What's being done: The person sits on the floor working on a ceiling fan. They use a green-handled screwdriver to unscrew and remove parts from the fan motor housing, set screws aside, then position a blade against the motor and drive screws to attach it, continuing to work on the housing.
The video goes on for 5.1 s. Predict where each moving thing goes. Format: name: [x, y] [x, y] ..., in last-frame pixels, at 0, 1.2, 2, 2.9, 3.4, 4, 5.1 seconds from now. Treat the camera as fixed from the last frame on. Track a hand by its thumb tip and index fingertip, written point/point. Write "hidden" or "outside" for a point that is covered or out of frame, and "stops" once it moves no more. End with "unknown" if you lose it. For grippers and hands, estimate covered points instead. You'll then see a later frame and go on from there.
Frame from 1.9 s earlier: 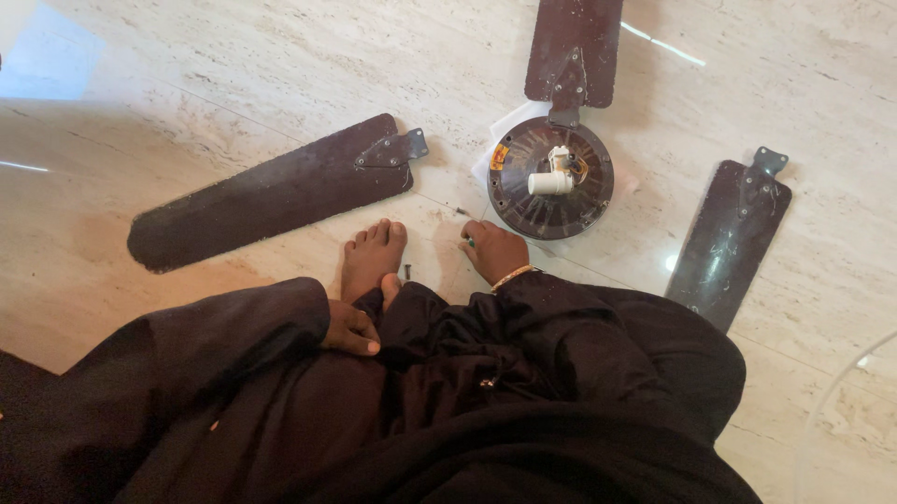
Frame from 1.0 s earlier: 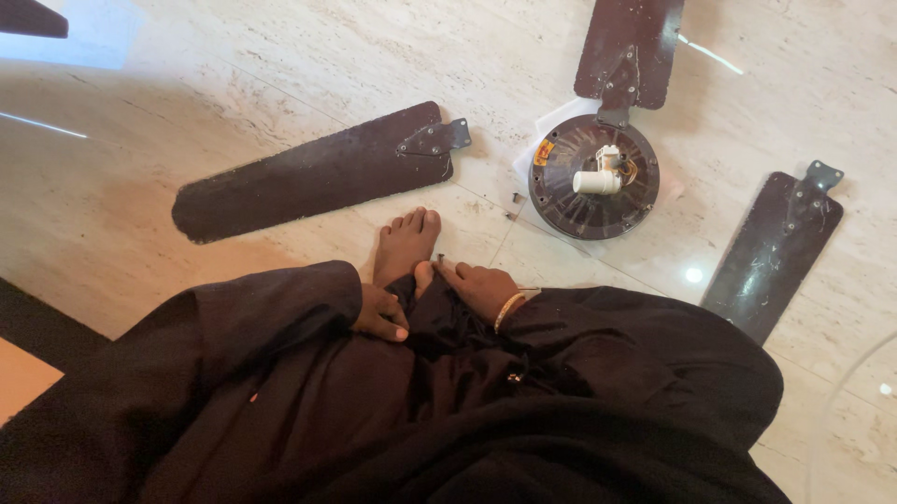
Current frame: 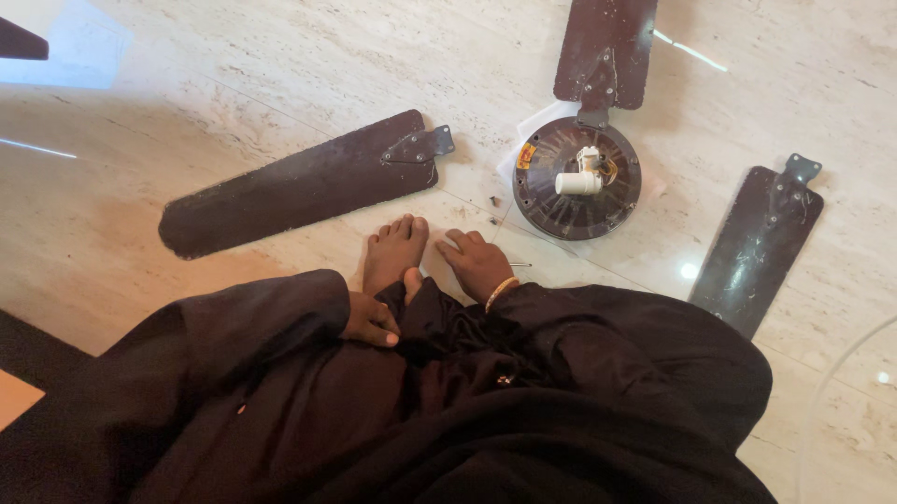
green-handled screwdriver: [513, 265] [479, 292] stops
small dark screw: hidden [475, 245] [477, 210] hidden hidden hidden hidden
left hand: [394, 342]/[394, 339] [390, 341]/[396, 337] [388, 342]/[395, 336] [390, 341]/[399, 335] [391, 339]/[398, 333] [393, 339]/[399, 332] [421, 248]/[419, 227]
right hand: [453, 263]/[439, 243] [503, 239]/[503, 232] [486, 218]/[480, 210] [529, 131]/[530, 120] [527, 139]/[526, 126] [545, 115]/[540, 110] [529, 146]/[528, 144]

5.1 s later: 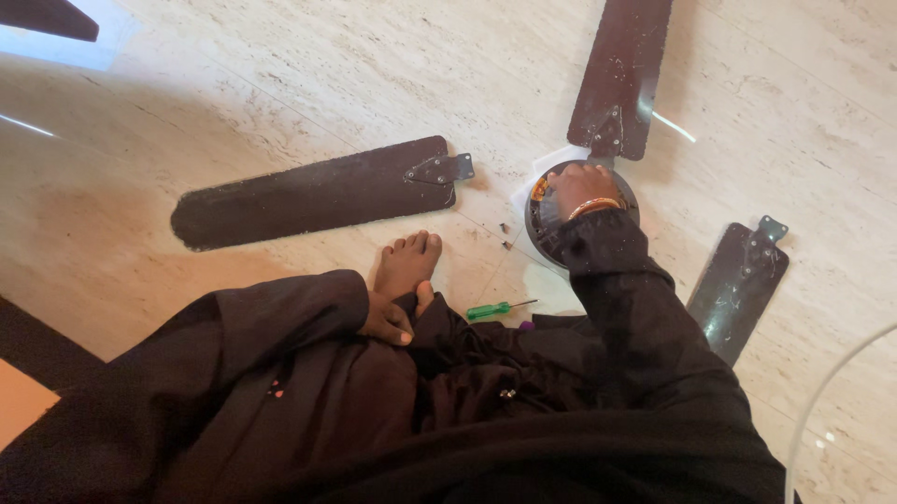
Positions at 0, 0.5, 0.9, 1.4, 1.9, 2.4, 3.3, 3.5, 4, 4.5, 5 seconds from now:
green-handled screwdriver: [499, 308] [499, 308] [497, 315] [560, 258] [741, 169] [654, 157] [643, 148] [641, 149] [640, 149] [635, 149] [629, 146]
left hand: [435, 263]/[435, 243] [401, 341]/[404, 337] [403, 340]/[406, 336] [398, 324]/[394, 320] [514, 195]/[507, 182] [556, 179]/[544, 163] [557, 176]/[549, 170] stops
right hand: [550, 179]/[547, 178] [453, 273]/[446, 255] [500, 315]/[493, 301] [527, 281]/[519, 235] [686, 172]/[727, 149] [613, 163]/[635, 146] [607, 160]/[628, 142] [604, 160]/[626, 144] [602, 162]/[624, 143] [591, 163]/[602, 137] [602, 151]/[602, 130]

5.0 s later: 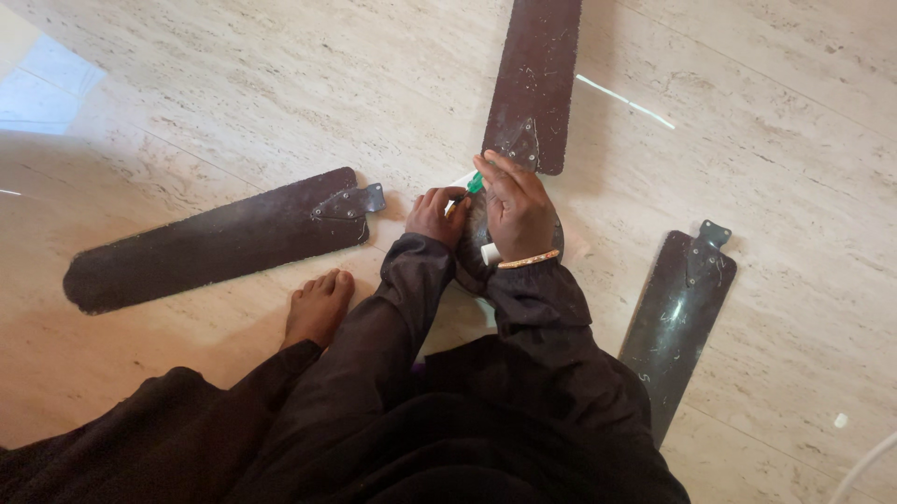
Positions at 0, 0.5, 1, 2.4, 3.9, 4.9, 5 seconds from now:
right hand: [485, 180]/[478, 158] [470, 184]/[469, 168] [470, 187]/[473, 164] [476, 183]/[469, 163] [471, 185]/[473, 170] [457, 189]/[460, 172] [460, 186]/[465, 173]

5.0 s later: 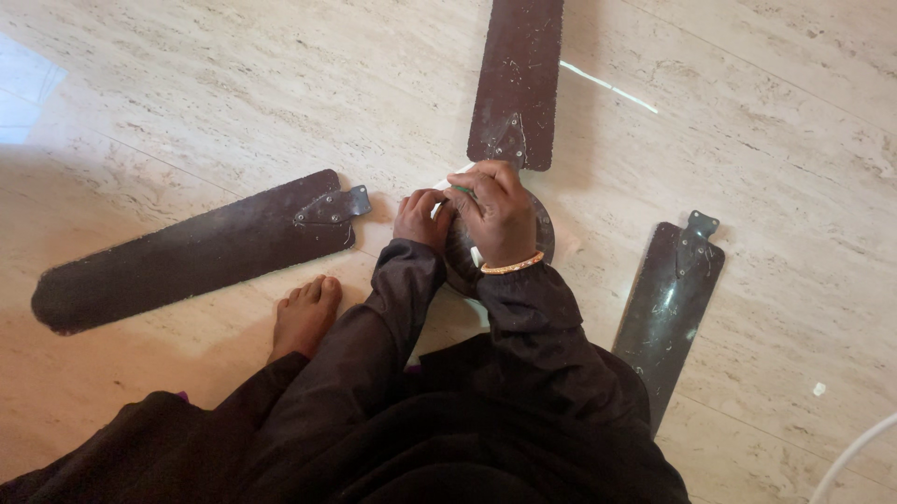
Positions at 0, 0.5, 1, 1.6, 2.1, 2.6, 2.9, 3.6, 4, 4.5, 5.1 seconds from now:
green-handled screwdriver: [455, 192] [450, 194] [448, 194] [450, 187] [438, 190] [442, 196] [519, 185] [637, 206] [621, 217] [578, 214] [579, 206]
left hand: [450, 204]/[445, 198] [451, 205]/[447, 193] [449, 205]/[445, 195] [452, 204]/[448, 192] [454, 203]/[449, 191] [449, 207]/[448, 191] [428, 225]/[446, 188] [445, 224]/[452, 197] [426, 228]/[441, 189] [338, 222]/[332, 169] [361, 239]/[350, 183]
right hand: [448, 191]/[452, 177] [445, 193]/[448, 175] [440, 198]/[444, 180] [448, 189]/[456, 174] [456, 187]/[459, 172] [462, 189]/[461, 174] [537, 170]/[550, 149] [642, 187]/[663, 169] [622, 197]/[639, 178] [597, 193]/[613, 173] [605, 187]/[615, 173]

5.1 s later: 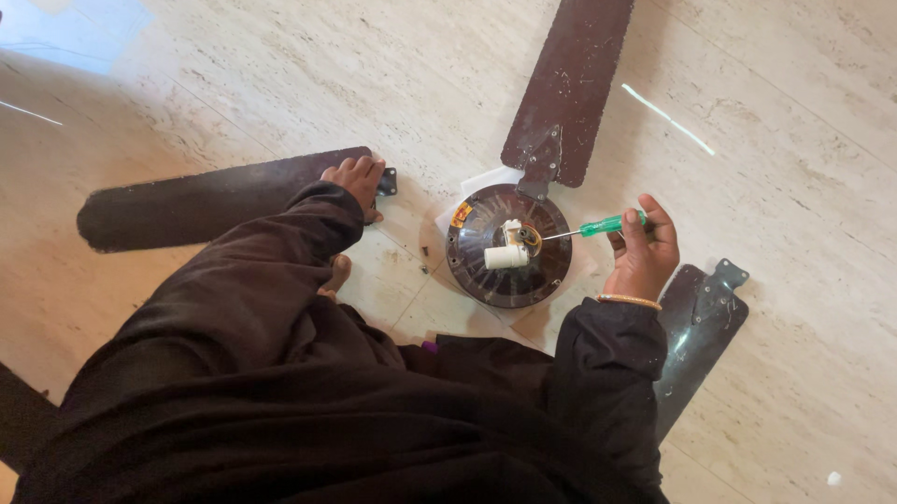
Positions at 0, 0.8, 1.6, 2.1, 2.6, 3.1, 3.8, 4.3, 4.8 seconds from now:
green-handled screwdriver: [597, 227] [419, 324] [429, 333] stops
brown fan blade with bracket: [235, 200] [230, 216] [270, 222] [281, 227] [288, 225] [283, 228] [271, 233] [274, 231] [268, 244]
small dark screw: [425, 270] [425, 270] [420, 272] [430, 314] [454, 291] hidden hidden hidden hidden
left hand: [382, 219]/[382, 163] [374, 239]/[372, 204] [416, 261]/[416, 225] [430, 269]/[433, 232] [416, 288]/[432, 205] [336, 285]/[386, 201] [332, 280]/[373, 198] [335, 281]/[377, 198] [345, 289]/[383, 204]
right hand: [630, 214]/[643, 202] [417, 332]/[407, 315] [407, 291]/[407, 284] [436, 321]/[436, 312] [464, 293]/[459, 288] [482, 293]/[473, 281] [551, 262]/[559, 266] [551, 246]/[560, 229] [568, 242]/[561, 245]

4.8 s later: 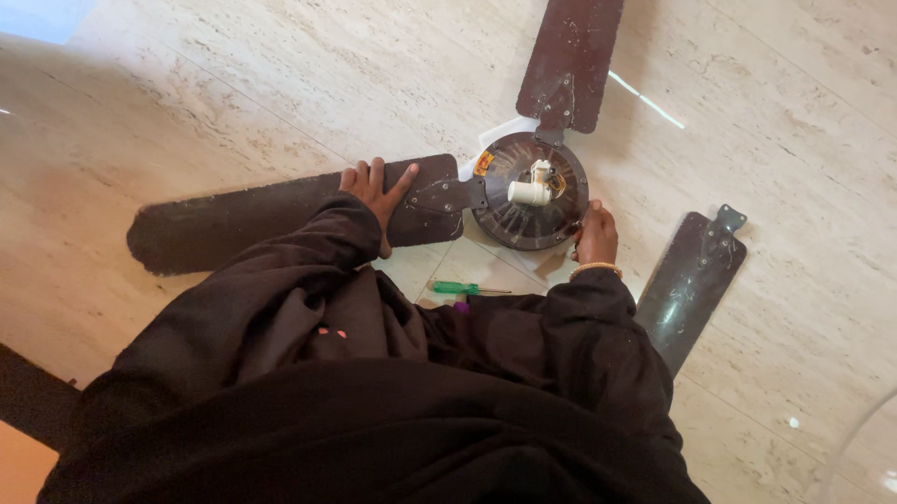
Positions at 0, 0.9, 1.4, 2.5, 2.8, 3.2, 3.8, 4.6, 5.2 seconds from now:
brown fan blade with bracket: [299, 213] [285, 237] [295, 230] [290, 233] stops
left hand: [379, 253]/[414, 166] [382, 261]/[406, 171] [386, 266]/[413, 176] [395, 271]/[417, 183] [394, 271]/[415, 180] [396, 272]/[416, 181] [393, 268]/[416, 179] [392, 267]/[416, 180] [398, 271]/[416, 180]
right hand: [595, 191]/[585, 196] [570, 229]/[572, 219] [531, 238]/[529, 223] [481, 184]/[474, 177] [476, 191]/[470, 184] [469, 190]/[462, 182] [465, 190]/[457, 183] [464, 193]/[460, 184] [462, 193]/[470, 183]

